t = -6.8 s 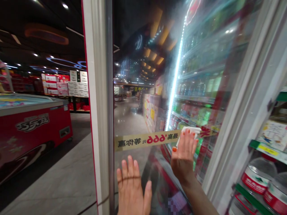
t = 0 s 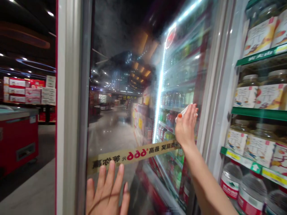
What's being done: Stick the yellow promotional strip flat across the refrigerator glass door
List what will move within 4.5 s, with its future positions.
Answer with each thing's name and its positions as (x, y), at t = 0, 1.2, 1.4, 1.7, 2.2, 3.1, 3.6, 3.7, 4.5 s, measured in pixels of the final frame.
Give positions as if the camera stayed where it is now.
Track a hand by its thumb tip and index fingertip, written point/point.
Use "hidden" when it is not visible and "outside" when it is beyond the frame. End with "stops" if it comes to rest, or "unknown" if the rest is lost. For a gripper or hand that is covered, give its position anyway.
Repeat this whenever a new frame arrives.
white wiping cloth: (185, 113) (168, 171) (177, 156) (170, 154) (132, 150) (139, 175) (128, 165) (113, 146) (131, 180)
left hand: (129, 183)/(123, 167) (132, 177)/(125, 159) (132, 176)/(125, 160) (126, 183)/(119, 167) (137, 190)/(129, 165) (143, 189)/(137, 166) (142, 175)/(138, 154) (140, 164)/(128, 143) (142, 196)/(140, 168)
right hand: (172, 119)/(187, 105) (157, 185)/(165, 169) (163, 167)/(174, 153) (156, 167)/(165, 153) unknown

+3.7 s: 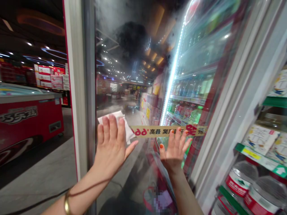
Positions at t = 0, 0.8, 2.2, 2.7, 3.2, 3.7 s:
white wiping cloth: (116, 125) (132, 159) (170, 129) (178, 127) (163, 143) (189, 138)
left hand: (141, 146)/(129, 124) (142, 174)/(141, 150) (125, 172)/(121, 160) unknown
right hand: (161, 144)/(172, 132) (163, 144)/(171, 131) (157, 136)/(175, 123) (170, 136)/(185, 124) (161, 147)/(174, 135) (179, 145)/(188, 131)

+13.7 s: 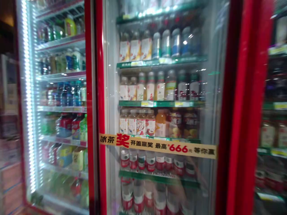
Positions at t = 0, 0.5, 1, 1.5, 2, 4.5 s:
white wiping cloth: hidden hidden (216, 140) (183, 138) (181, 140) hidden

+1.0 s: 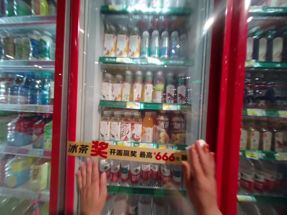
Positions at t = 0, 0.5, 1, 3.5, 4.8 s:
white wiping cloth: (200, 145) (169, 143) (166, 145) hidden (164, 113)
left hand: (103, 174)/(94, 162) (99, 152)/(92, 140) (103, 147)/(96, 133) (102, 139)/(102, 121) (99, 136)/(100, 122)
right hand: (176, 174)/(192, 157) (147, 170)/(157, 142) (147, 172)/(149, 139) unknown

